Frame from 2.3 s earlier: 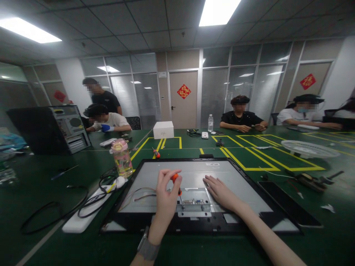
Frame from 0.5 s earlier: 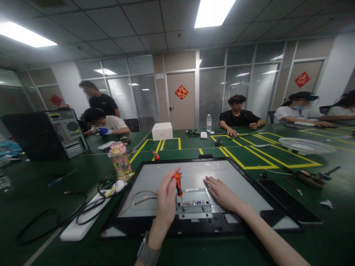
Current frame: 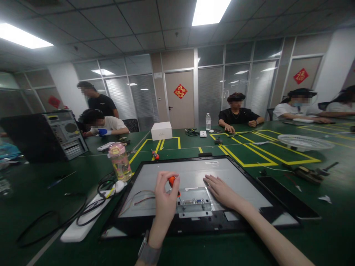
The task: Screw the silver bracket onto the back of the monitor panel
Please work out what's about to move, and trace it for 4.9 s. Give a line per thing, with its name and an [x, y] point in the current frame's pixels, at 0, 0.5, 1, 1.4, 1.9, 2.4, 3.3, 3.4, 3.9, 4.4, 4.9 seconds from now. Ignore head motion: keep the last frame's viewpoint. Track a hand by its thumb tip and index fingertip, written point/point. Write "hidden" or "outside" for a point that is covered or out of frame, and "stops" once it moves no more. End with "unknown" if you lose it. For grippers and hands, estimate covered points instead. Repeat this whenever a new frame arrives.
left hand: [176, 178]/[178, 177] [172, 178]/[178, 170] [175, 178]/[178, 174] [175, 177]/[178, 169] [178, 179]/[181, 171] [178, 179]/[179, 170] [178, 180]/[183, 174] [179, 180]/[184, 174] [177, 180]/[182, 175] [176, 180]/[182, 171] [177, 179]/[181, 171]

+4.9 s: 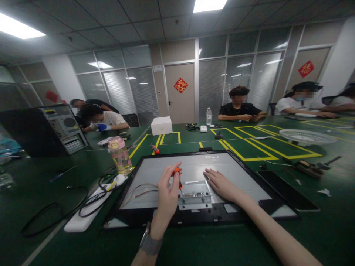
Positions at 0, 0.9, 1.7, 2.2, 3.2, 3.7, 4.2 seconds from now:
right hand: [208, 180]/[203, 174] [209, 181]/[203, 177] [208, 182]/[201, 181] stops

